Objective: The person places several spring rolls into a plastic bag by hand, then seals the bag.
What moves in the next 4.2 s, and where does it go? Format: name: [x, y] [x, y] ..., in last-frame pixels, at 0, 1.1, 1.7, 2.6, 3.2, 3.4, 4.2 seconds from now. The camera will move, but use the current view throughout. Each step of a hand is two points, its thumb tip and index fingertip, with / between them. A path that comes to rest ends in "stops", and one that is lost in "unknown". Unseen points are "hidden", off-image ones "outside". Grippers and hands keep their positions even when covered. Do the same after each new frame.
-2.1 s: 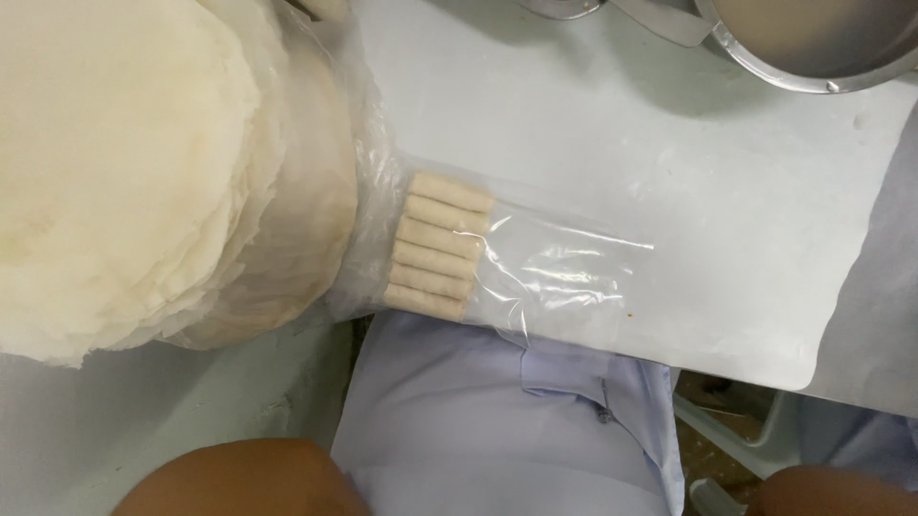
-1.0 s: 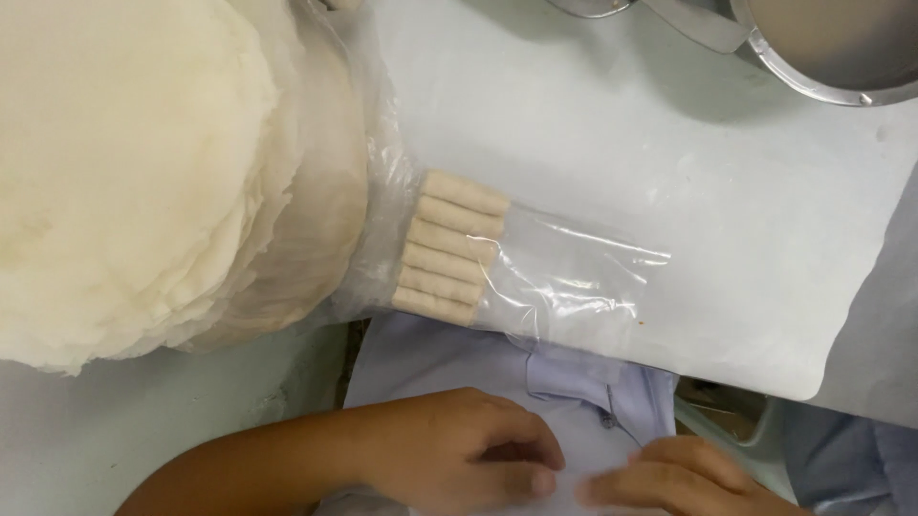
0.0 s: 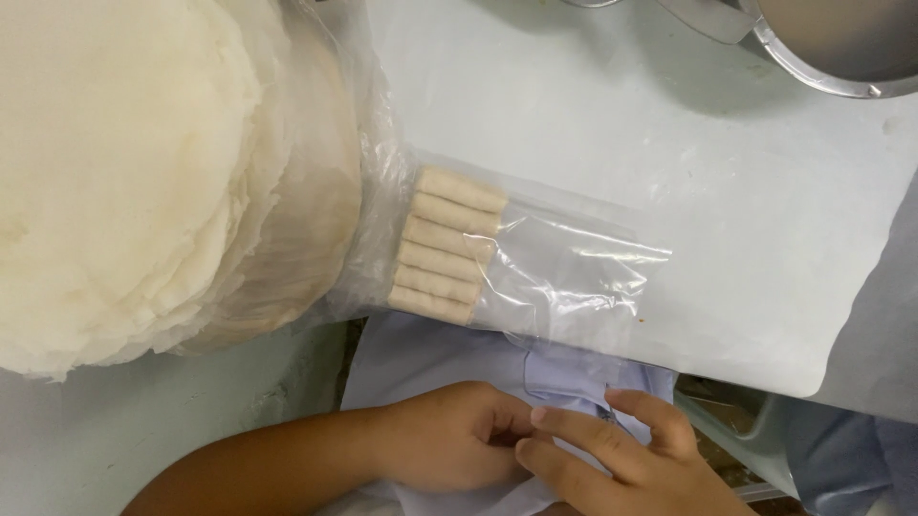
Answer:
small clear plastic bag of spring rolls: [518, 262] [527, 275] [577, 337] [606, 226] [659, 246] [688, 258] outside
left hand: [530, 458]/[548, 476] [555, 335]/[573, 349] [493, 401]/[519, 413] [565, 254]/[536, 103] [571, 225]/[579, 211] [610, 203]/[621, 200] [524, 268]/[544, 264]
right hand: [543, 491]/[525, 451] [684, 351]/[677, 347] [631, 387]/[633, 384] [695, 278]/[679, 272] [769, 300]/[757, 307] [831, 303]/[820, 295] outside

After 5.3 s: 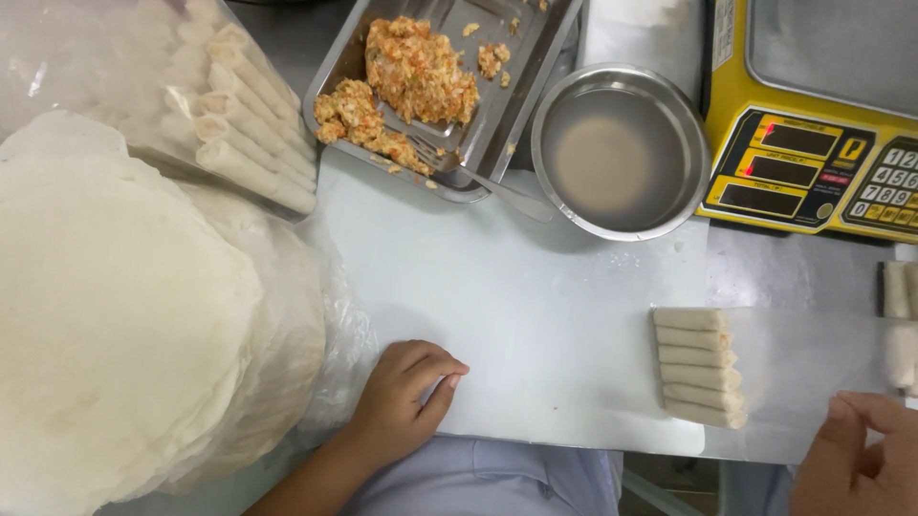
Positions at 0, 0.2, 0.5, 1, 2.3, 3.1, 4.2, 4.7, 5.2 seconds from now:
small clear plastic bag of spring rolls: [767, 368] [768, 368] [768, 367] [801, 349] [773, 230] [741, 258] [710, 253] stops
right hand: [842, 397]/[844, 400] [853, 394]/[850, 391] [857, 384]/[853, 379] [866, 401]/[877, 399] [871, 244]/[864, 236] [829, 288]/[837, 273] [474, 393]/[465, 384] [477, 390]/[476, 381] [467, 402]/[453, 384]

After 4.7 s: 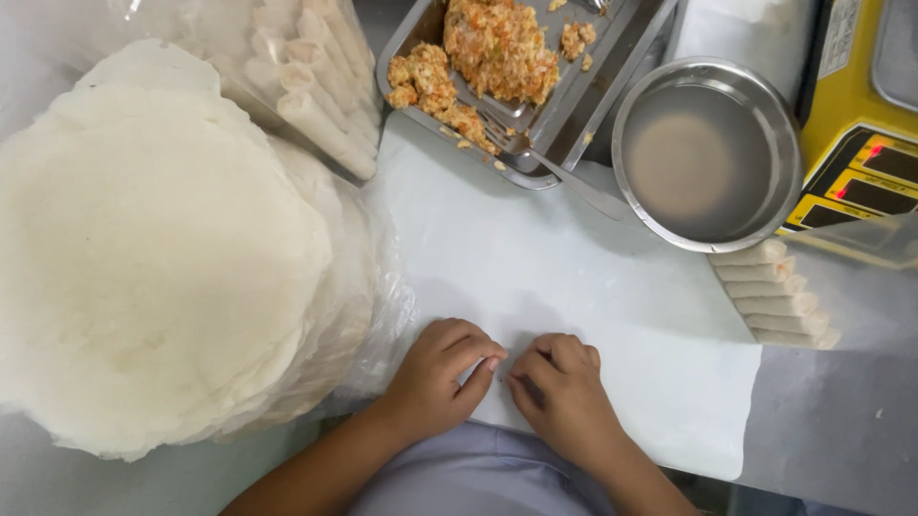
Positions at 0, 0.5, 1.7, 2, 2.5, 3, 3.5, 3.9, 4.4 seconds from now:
left hand: [490, 358]/[501, 360] [491, 357]/[501, 357] [475, 356]/[498, 357] [482, 353]/[497, 351] [480, 353]/[496, 353] [463, 385]/[490, 372] [474, 400]/[479, 406] [475, 420]/[457, 415] [466, 412]/[467, 422]
right hand: [515, 382]/[516, 373] [505, 393]/[492, 372] [498, 395]/[481, 376] [512, 376]/[510, 383] [491, 403]/[477, 386] [510, 384]/[503, 388] [517, 378]/[518, 379] stops

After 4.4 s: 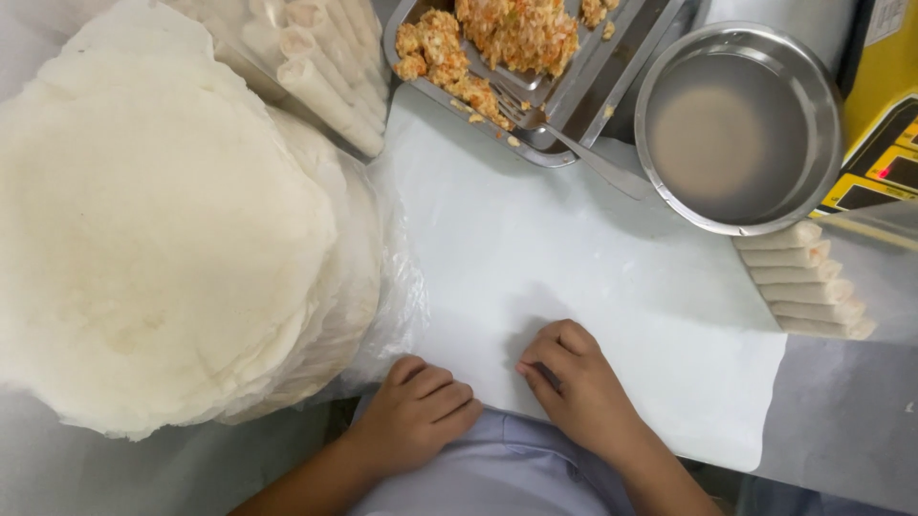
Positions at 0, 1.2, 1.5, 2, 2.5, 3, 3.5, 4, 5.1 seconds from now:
left hand: [471, 399]/[471, 409] [445, 387]/[447, 394] [417, 395]/[429, 377] [396, 406]/[404, 407] [406, 403]/[404, 406] [442, 398]/[474, 399] [438, 436]/[474, 434] [452, 363]/[474, 351] [427, 343]/[431, 357]
right hand: [523, 367]/[526, 370] [489, 384]/[483, 374] [339, 359]/[308, 339] [262, 322]/[255, 347] [323, 360]/[316, 351] [467, 395]/[445, 384] [458, 417]/[447, 412] [480, 353]/[472, 349] [477, 354]/[491, 366]

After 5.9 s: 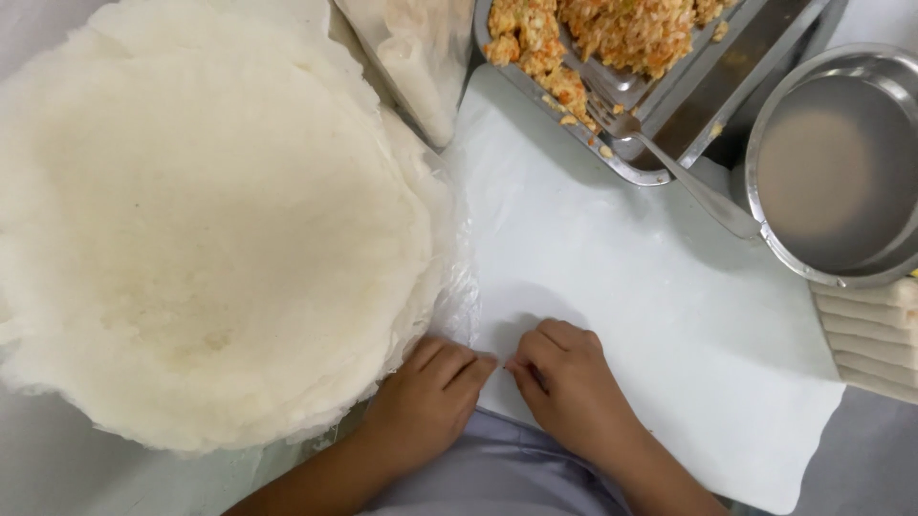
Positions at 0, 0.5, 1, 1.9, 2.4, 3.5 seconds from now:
left hand: [473, 374]/[493, 359] [473, 399]/[480, 402] [467, 417]/[453, 425] [497, 418]/[504, 356] [492, 427]/[468, 437] [466, 449]/[431, 456]
right hand: [514, 361]/[531, 374] [522, 365]/[543, 381] [515, 373]/[529, 382] [547, 378]/[514, 340] [539, 386]/[513, 366] [498, 458]/[522, 463]

